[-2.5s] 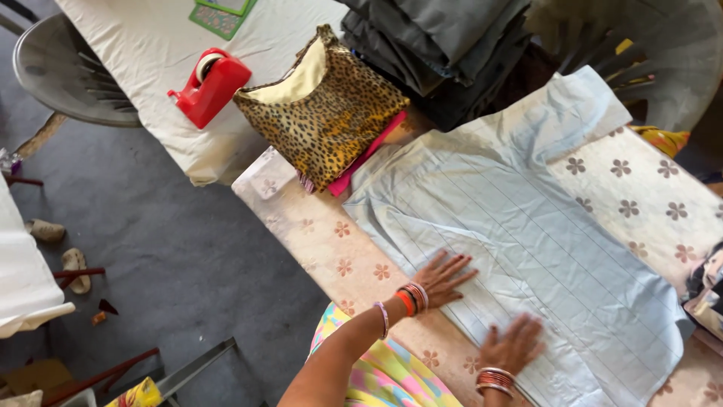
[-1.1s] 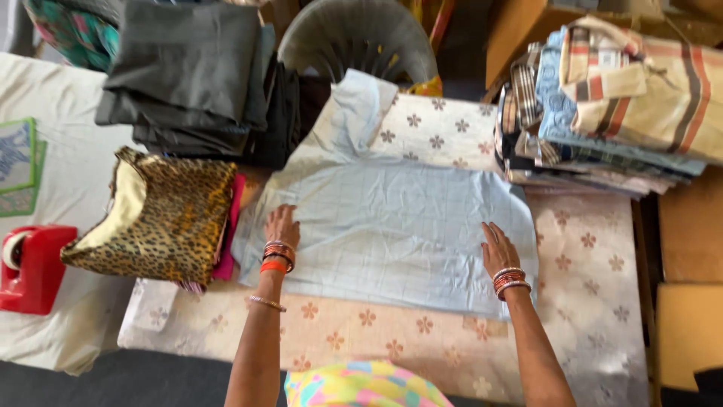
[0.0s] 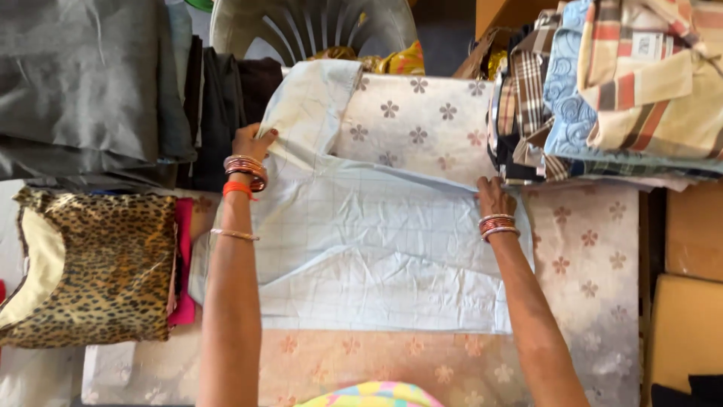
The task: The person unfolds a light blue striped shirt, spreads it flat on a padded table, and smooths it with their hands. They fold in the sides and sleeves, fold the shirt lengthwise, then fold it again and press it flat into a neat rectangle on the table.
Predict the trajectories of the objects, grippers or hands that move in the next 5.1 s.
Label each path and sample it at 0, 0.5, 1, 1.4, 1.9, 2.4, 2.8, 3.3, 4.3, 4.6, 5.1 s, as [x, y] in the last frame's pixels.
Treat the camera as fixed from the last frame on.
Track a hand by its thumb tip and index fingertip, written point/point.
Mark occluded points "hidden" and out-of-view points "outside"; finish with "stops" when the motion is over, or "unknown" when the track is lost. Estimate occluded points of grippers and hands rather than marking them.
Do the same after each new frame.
light blue striped shirt: [367, 240] [367, 277] [365, 277] [366, 275] [366, 277] [368, 274] [371, 289] [374, 282] [352, 296] [349, 285] [358, 282]
left hand: [275, 133]/[267, 133] [255, 233]/[250, 235] [261, 274]/[254, 269] [264, 283]/[257, 278] [258, 294]/[256, 287] [263, 297]/[258, 292] [240, 302]/[252, 286] [239, 233]/[221, 233] [214, 252]/[208, 247] [226, 240]/[202, 237] [221, 226]/[199, 228]
right hand: [484, 192]/[483, 186] [505, 261]/[498, 256] [507, 285]/[497, 273] [506, 297]/[497, 281] [500, 300]/[496, 287] [496, 300]/[492, 288] [487, 293]/[482, 284] [342, 234]/[342, 214] [312, 374]/[294, 378] [402, 311]/[407, 289] [437, 311]/[448, 289]

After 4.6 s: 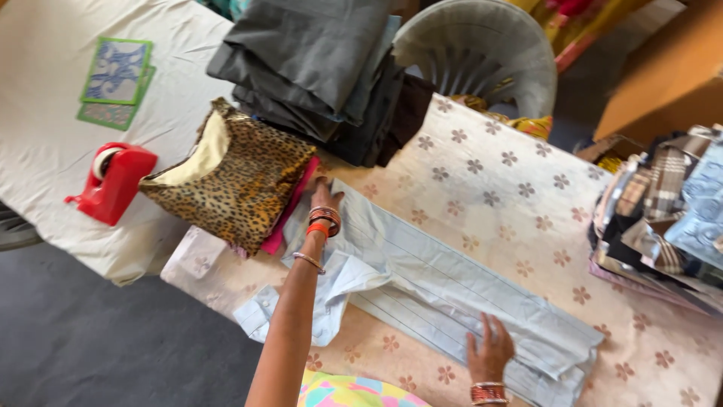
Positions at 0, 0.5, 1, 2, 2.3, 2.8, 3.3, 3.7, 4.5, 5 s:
light blue striped shirt: [427, 283] [435, 286] [433, 288] [436, 270] [445, 278] [446, 283] [451, 282] [455, 288] [454, 289] [445, 286]
left hand: [343, 193]/[326, 181] [345, 180]/[328, 173] [334, 189]/[332, 175] [391, 206]/[375, 181] [386, 205]/[364, 175] [391, 211]/[371, 179] [418, 274]/[423, 250] [427, 270]/[421, 254] [438, 278]/[447, 234] [433, 290]/[442, 234]
right hand: [464, 332]/[480, 314] [495, 351]/[517, 337] [494, 353]/[516, 338] [443, 267]/[468, 246] [535, 296]/[566, 286] [583, 330]/[621, 326] [544, 363]/[552, 355] [565, 372]/[562, 364] [488, 295]/[516, 277] [577, 333]/[616, 332]

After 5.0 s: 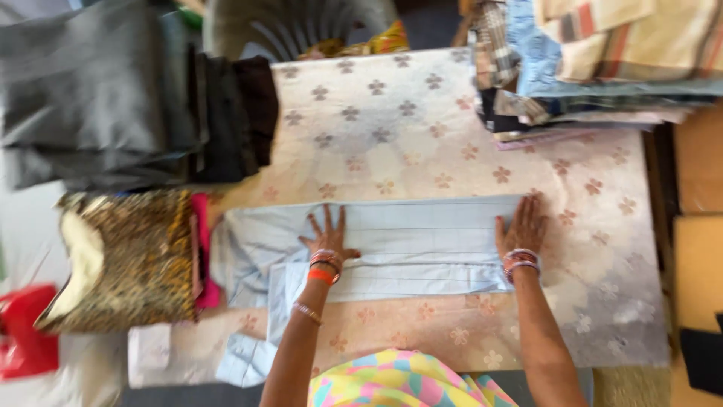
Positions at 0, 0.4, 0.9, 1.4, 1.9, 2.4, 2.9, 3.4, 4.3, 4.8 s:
light blue striped shirt: [371, 249] [386, 245] [382, 237] [357, 262] [360, 261] [361, 257] [360, 254] [373, 245] [368, 246] [367, 249]
left hand: [362, 258]/[341, 206] [307, 291]/[297, 275] [245, 353]/[228, 370] [311, 320]/[304, 314] [304, 281]/[310, 265] [252, 280]/[268, 245] [267, 275]/[272, 261] [273, 250]/[267, 248] [264, 231]/[257, 218] [345, 250]/[325, 221]
right hand: [498, 217]/[528, 196] [492, 239]/[512, 217] [451, 257]/[462, 238] [367, 318]/[381, 276] [422, 336]/[413, 324] [434, 376]/[429, 373] [494, 383]/[485, 370] [505, 224]/[514, 224] [500, 214]/[513, 204] [397, 249]/[407, 218]

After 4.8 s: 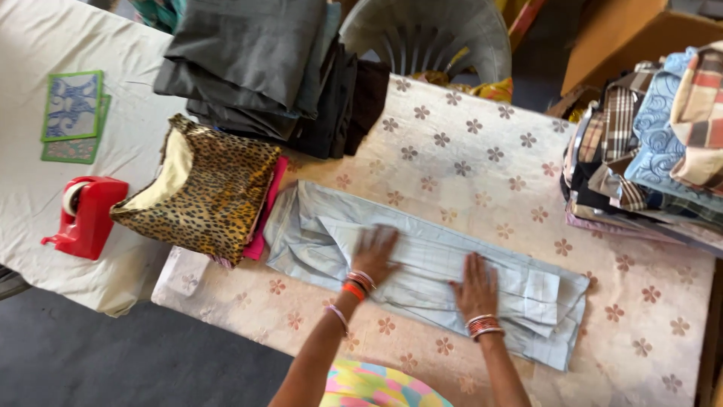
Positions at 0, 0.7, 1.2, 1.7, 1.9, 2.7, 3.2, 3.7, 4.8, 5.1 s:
light blue striped shirt: [420, 269] [410, 258] [413, 258] [414, 259] [406, 258] [404, 254] [403, 256] [425, 269] [380, 257] [376, 262]
left hand: [399, 262]/[390, 229] [332, 214]/[315, 191] [382, 242]/[377, 215] [361, 226]/[356, 202] [362, 248]/[357, 222] [367, 299]/[367, 277] [389, 297]/[385, 271] [431, 277]/[434, 263] [412, 315]/[426, 322] [406, 340]/[417, 350]
right hand: [449, 280]/[468, 254] [489, 281]/[508, 257] [527, 278]/[551, 261] [527, 276]/[555, 261] [554, 285]/[585, 280] [537, 289]/[572, 301] [534, 285]/[549, 288] [576, 314]/[585, 313] [355, 234]/[373, 226] [325, 241]/[345, 223]

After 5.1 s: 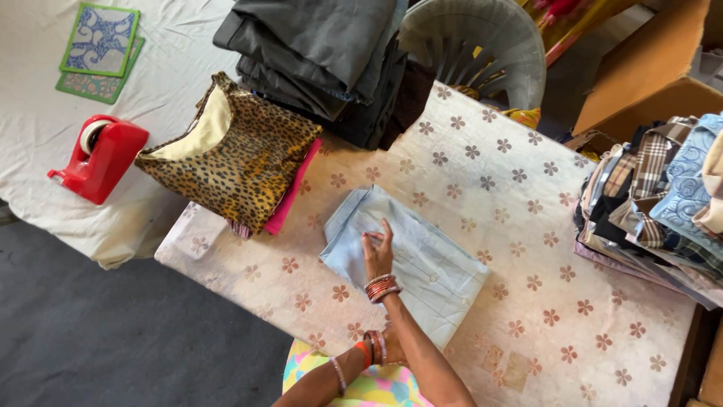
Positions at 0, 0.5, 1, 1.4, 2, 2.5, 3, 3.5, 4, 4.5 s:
left hand: [419, 347]/[428, 358] [391, 289]/[392, 288] [384, 199]/[385, 191] [382, 187]/[382, 183] [404, 213]/[405, 189] [385, 247]/[385, 214] [403, 287]/[410, 257] [395, 252]/[387, 220] [405, 212]/[410, 190] [406, 207]/[412, 183]
right hand: [364, 233]/[384, 220] [466, 260]/[472, 250] [487, 271]/[487, 262] [487, 270]/[491, 268] [483, 268]/[496, 263] [430, 296]/[462, 271] [408, 318]/[426, 289] [451, 333]/[473, 307] [475, 273]/[491, 252] [479, 271]/[499, 254]

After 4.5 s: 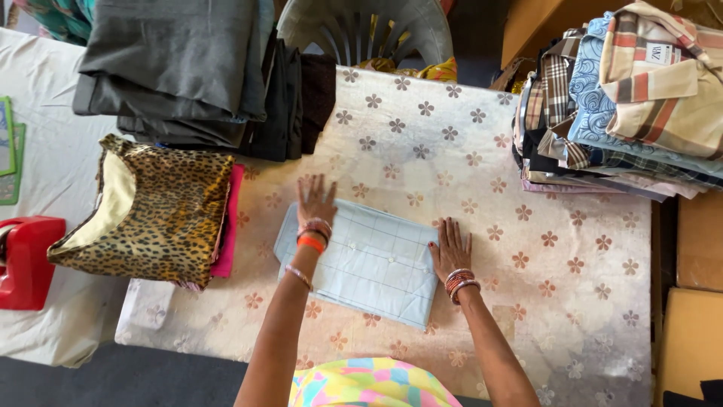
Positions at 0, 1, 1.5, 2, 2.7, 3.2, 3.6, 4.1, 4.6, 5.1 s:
light blue striped shirt: [361, 262] [363, 254] [346, 253] [370, 288] [369, 272] [370, 275] [375, 277] [373, 269] stops
left hand: [341, 207]/[337, 181] [336, 277]/[335, 277] [359, 285]/[366, 288] [352, 262]/[351, 252] [272, 253]/[262, 231] [374, 261]/[370, 233] [381, 265]/[385, 240] [316, 251]/[318, 238] [335, 256]/[326, 242] [338, 259]/[333, 247]
right hand: [431, 242]/[444, 219] [418, 273]/[438, 267] [398, 285]/[404, 274] [441, 332]/[426, 328] [428, 320]/[420, 314] [384, 289]/[397, 256] [433, 294]/[450, 269] [392, 265]/[384, 254] [337, 245]/[327, 242] [342, 247]/[334, 246]

